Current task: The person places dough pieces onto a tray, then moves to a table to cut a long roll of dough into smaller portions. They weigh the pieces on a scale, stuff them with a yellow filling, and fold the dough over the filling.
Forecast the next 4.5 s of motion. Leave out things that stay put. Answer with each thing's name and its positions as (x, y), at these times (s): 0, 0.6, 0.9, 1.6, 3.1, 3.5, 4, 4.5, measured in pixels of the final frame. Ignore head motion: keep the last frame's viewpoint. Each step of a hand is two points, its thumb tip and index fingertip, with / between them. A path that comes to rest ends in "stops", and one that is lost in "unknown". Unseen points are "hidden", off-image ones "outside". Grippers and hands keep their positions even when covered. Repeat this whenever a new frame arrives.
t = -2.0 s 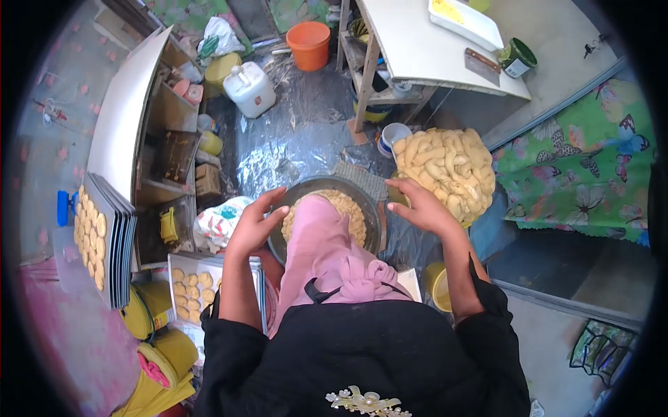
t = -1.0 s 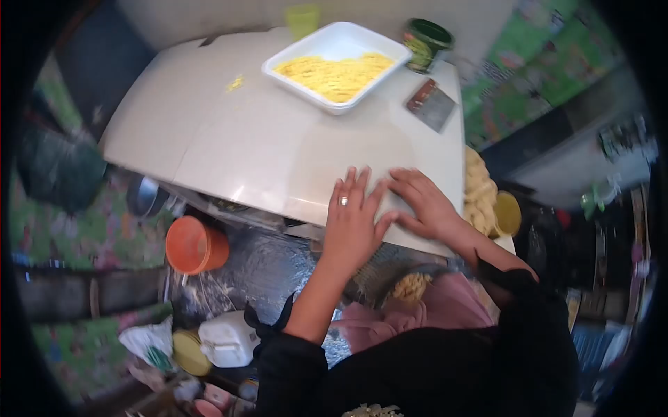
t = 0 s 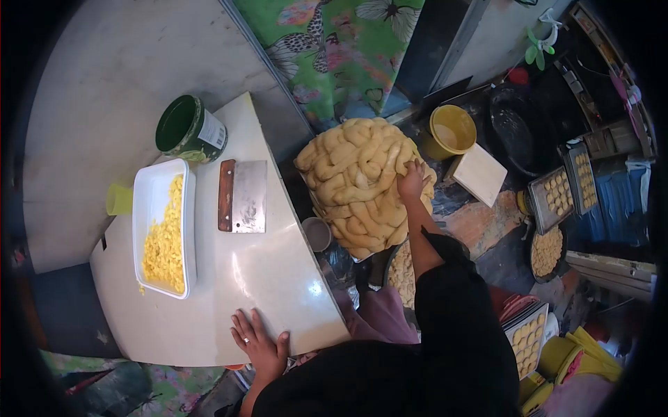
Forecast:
long dough roll: (405, 165) outside outside outside hidden hidden hidden hidden
left hand: (285, 333)/(254, 313) (356, 250)/(344, 207) (163, 391)/(145, 369) (246, 394)/(268, 378) outside outside outside outside

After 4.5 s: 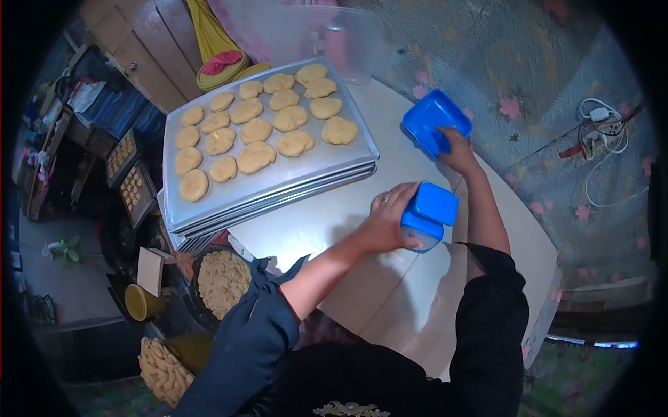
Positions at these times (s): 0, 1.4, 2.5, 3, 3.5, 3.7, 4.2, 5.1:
blue kitchen scale base: (427, 217) (383, 247) (393, 240) (397, 239) (393, 240) (394, 235) (395, 231) (209, 412)
blue scale bowl: (436, 122) (447, 197) (476, 183) (429, 215) (435, 203) (439, 200) (433, 192) outside
left hand: (418, 245)/(414, 181) (407, 247)/(399, 194) (411, 244)/(404, 192) (412, 243)/(405, 191) (404, 247)/(393, 190) (403, 247)/(392, 189) (404, 246)/(389, 190) (245, 412)/(181, 383)
right hand: (439, 153)/(441, 130) (489, 228)/(484, 230) (508, 216)/(508, 195) (520, 202)/(516, 171) (425, 266)/(449, 210) (412, 261)/(421, 216) (407, 254)/(414, 220) (250, 406)/(235, 389)

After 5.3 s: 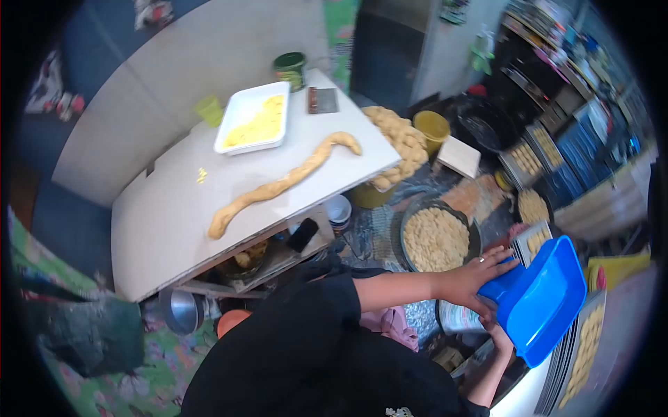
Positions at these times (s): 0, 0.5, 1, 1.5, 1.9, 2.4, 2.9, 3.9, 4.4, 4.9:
long dough roll: (284, 185) (284, 185) (284, 185) (284, 185) (284, 185) (273, 186) (278, 182) (258, 190) (261, 184) (261, 184)
blue kitchen scale base: (499, 292) (352, 199) (231, 208) (168, 213) (166, 207) stops
blue scale bowl: (545, 300) (380, 156) (158, 176) (141, 190) (137, 188) stops
dough scraper with wooden handle: (323, 100) (323, 100) (323, 100) (323, 100) (323, 100) (319, 94) (345, 97) (207, 210) (220, 198) (247, 203)
small dough piece: hidden hidden hidden hidden hidden hidden hidden (223, 229) (171, 225) (130, 187)
left hand: (481, 322)/(514, 261) (365, 224)/(327, 163) (187, 214)/(180, 203) (171, 218)/(163, 210) (169, 221)/(158, 213) (228, 227)/(213, 209) (229, 227)/(219, 212) (225, 233)/(219, 222) (172, 230)/(166, 219) (133, 185)/(128, 185)
right hand: (483, 328)/(488, 308) (377, 233)/(367, 211) (198, 216)/(188, 198) (177, 219)/(161, 195) (193, 201)/(186, 189) (309, 111)/(323, 97) (351, 109)/(351, 98) (218, 221)/(200, 192) (218, 199)/(222, 169) (246, 203)/(255, 181)

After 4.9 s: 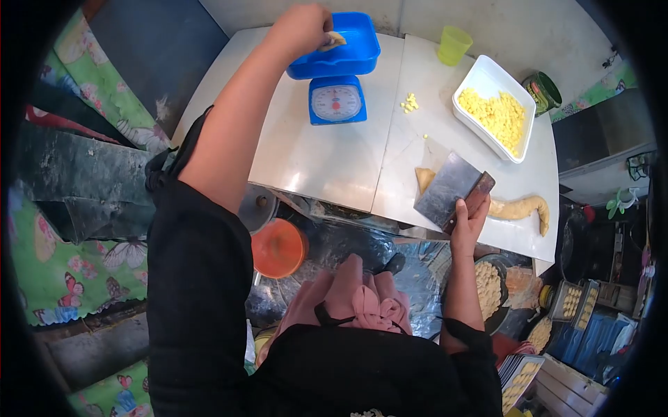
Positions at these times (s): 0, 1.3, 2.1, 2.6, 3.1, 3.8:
dough scraper with wooden handle: (454, 193) (443, 180) (454, 184) (453, 192) stops
small dough piece: (333, 41) (326, 52) (326, 52) (326, 52) (326, 52) (335, 54)
small dough piece: hidden (421, 181) (378, 92) (337, 46) stops
left hand: (335, 41)/(323, 34) (423, 192)/(423, 173) (383, 104)/(374, 74) (338, 50)/(330, 36) (327, 32)/(318, 23) (324, 61)/(323, 44)
right hand: (461, 200)/(481, 184) (449, 184)/(469, 148) (457, 189)/(477, 159) (462, 198)/(479, 179) stops

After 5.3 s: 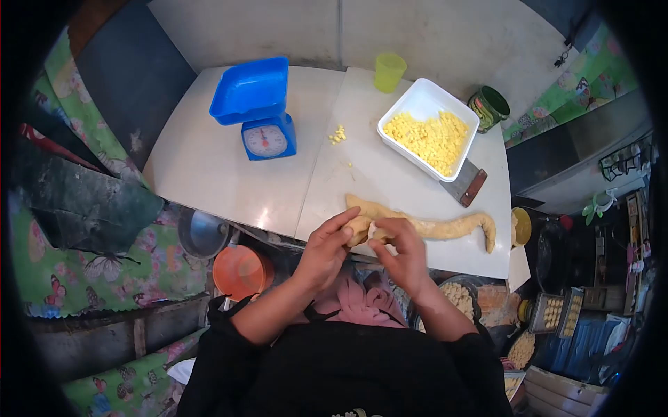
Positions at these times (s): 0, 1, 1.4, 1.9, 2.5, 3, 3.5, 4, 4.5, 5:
small dough piece: (358, 228) (326, 237) (299, 227) (298, 204) (316, 190) (357, 154) (361, 162) (363, 159) (355, 156) (352, 156)
left hand: (354, 235)/(356, 209) (326, 229)/(336, 223) (296, 225)/(299, 215) (294, 199)/(299, 196) (310, 175)/(320, 181) (340, 149)/(357, 149) (352, 160)/(360, 155) (351, 147)/(364, 150) (344, 145)/(355, 148) (341, 146)/(352, 147)
right hand: (372, 248)/(379, 221) (329, 252)/(325, 235) (451, 157)/(457, 146) (476, 136)/(475, 129) (464, 127)/(463, 121) (359, 158)/(362, 146) (356, 170)/(361, 160) (390, 138)/(394, 127) (444, 118)/(440, 115) (416, 112)/(411, 110)

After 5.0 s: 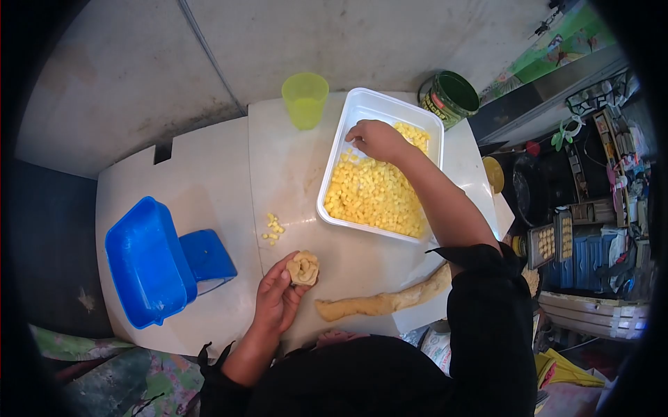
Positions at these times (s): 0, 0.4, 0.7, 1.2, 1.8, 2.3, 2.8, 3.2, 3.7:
small dough piece: (303, 268) (300, 269) (298, 268) (302, 263) (319, 287) (350, 313) (371, 326) (372, 326) (367, 313)
pinch of yellow filling: hidden hidden hidden hidden (405, 168) (419, 181) (420, 205) (415, 212) (421, 148)
left hand: (285, 272)/(297, 254) (282, 273)/(292, 255) (281, 274)/(292, 255) (285, 266)/(295, 248) (303, 295)/(310, 273) (333, 324)/(337, 297) (354, 341)/(357, 313) (358, 339)/(359, 311) (353, 325)/(355, 301)
right hand: (359, 144)/(350, 142) (350, 155)/(348, 152) (355, 146)/(351, 142) (388, 156)/(381, 157) (413, 170)/(408, 166) (420, 185)/(414, 174) (422, 209)/(416, 200) (419, 213)/(413, 204) (424, 154)/(416, 142)

